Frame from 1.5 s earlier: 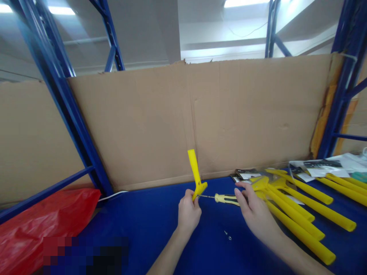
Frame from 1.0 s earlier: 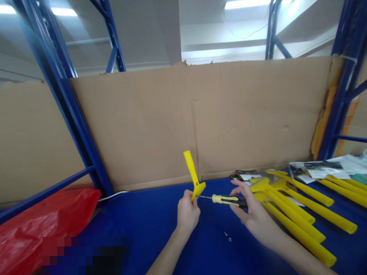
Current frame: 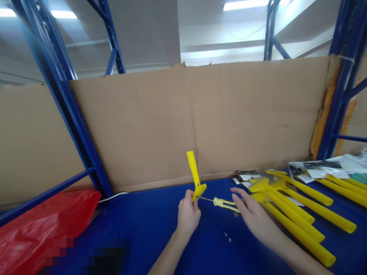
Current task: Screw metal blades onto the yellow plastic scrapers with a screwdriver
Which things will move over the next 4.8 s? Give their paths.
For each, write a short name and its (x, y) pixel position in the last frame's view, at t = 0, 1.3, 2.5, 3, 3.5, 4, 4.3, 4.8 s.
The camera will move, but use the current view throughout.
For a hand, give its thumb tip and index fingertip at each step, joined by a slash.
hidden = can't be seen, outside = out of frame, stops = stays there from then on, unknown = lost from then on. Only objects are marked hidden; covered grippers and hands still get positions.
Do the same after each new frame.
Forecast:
right hand: (233, 195)/(229, 188) (231, 196)/(233, 181) (235, 194)/(234, 183) (232, 196)/(235, 179) (233, 194)/(234, 180) (232, 197)/(236, 176) (232, 197)/(237, 175) (234, 191)/(232, 182)

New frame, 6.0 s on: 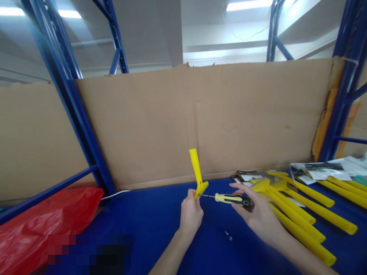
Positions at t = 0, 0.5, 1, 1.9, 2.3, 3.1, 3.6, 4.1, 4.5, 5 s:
yellow plastic scraper: (197, 171) (192, 170) (200, 171) (236, 206) (241, 214) (232, 198) (230, 202) (223, 206) (220, 208) (221, 211)
yellow and black screwdriver: (227, 199) (223, 200) (227, 200) (236, 199) (237, 201) hidden hidden (228, 197) stops
left hand: (196, 199)/(198, 195) (193, 198)/(196, 194) (195, 197)/(198, 194) (197, 197)/(204, 193) (199, 201)/(208, 195) (213, 209)/(217, 205) (231, 242)/(232, 240) (209, 192)/(206, 192) (209, 194)/(203, 187) (210, 195)/(205, 188)
right hand: (233, 201)/(229, 185) (230, 200)/(230, 184) (235, 200)/(231, 197) (244, 209)/(244, 209) (240, 204)/(243, 207) (231, 203)/(228, 204) (235, 206)/(227, 198) (227, 210)/(218, 204) (229, 215)/(217, 205) (228, 216)/(218, 208)

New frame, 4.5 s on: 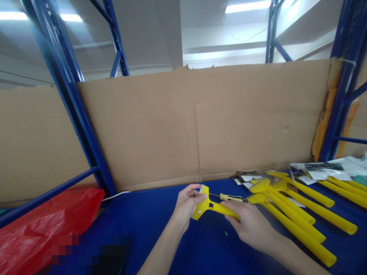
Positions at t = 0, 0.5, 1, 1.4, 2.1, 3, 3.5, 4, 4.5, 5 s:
yellow plastic scraper: (221, 209) (222, 212) (226, 210) (226, 199) (196, 176) (197, 184) (208, 187) (207, 186) (201, 183) (186, 180)
small metal screw: (226, 233) (226, 233) (226, 233) (226, 233) (226, 233) (223, 229) (219, 206) (217, 204) (214, 200) (198, 191)
left hand: (210, 195)/(203, 188) (210, 195)/(205, 189) (208, 206)/(214, 193) (192, 201)/(202, 189) (204, 197)/(205, 193) (212, 212)/(210, 199) (221, 217)/(221, 205) (218, 216)/(218, 205) (215, 205)/(214, 200) (197, 198)/(198, 192)
right hand: (229, 215)/(218, 205) (228, 217)/(219, 209) (230, 216)/(223, 215) (236, 195)/(234, 188) (229, 204)/(229, 195) (226, 225)/(225, 231) (222, 203)/(220, 210) (219, 202)/(220, 203) (222, 194)/(222, 195) (238, 202)/(231, 197)

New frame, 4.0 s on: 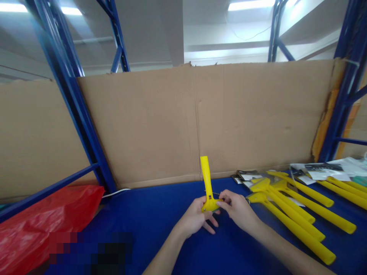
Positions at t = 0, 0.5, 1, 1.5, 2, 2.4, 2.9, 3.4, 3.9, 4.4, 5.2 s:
yellow plastic scraper: (208, 184) (201, 181) (187, 178) (188, 177) (190, 177) (194, 177) stops
yellow and black screwdriver: (220, 195) (229, 196) (232, 196) (228, 201) (227, 201) (229, 200) (229, 200) (232, 200) (230, 198) (231, 199) hidden
small metal screw: (217, 202) (215, 198) (199, 189) (201, 190) (202, 192) stops
left hand: (218, 214)/(218, 203) (216, 203)/(214, 198) (197, 196)/(198, 190) (198, 196)/(198, 190) (199, 197)/(200, 191) stops
right hand: (219, 200)/(220, 201) (222, 193)/(223, 193) (238, 201)/(231, 195) (234, 205)/(226, 199) (235, 205)/(225, 197) (239, 201)/(235, 193) (240, 194)/(242, 184) (242, 191)/(239, 189) (239, 194)/(239, 188) (240, 194)/(238, 191) unknown

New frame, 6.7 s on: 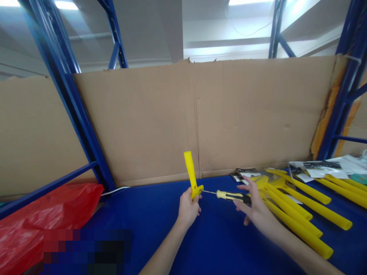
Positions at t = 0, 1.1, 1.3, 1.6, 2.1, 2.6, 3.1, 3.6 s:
right hand: (236, 193)/(239, 178) (233, 195)/(232, 183) (236, 191)/(235, 182) (235, 193)/(237, 178) (232, 196)/(233, 186) (236, 190)/(234, 192) (236, 190)/(233, 192) (235, 194)/(235, 201)

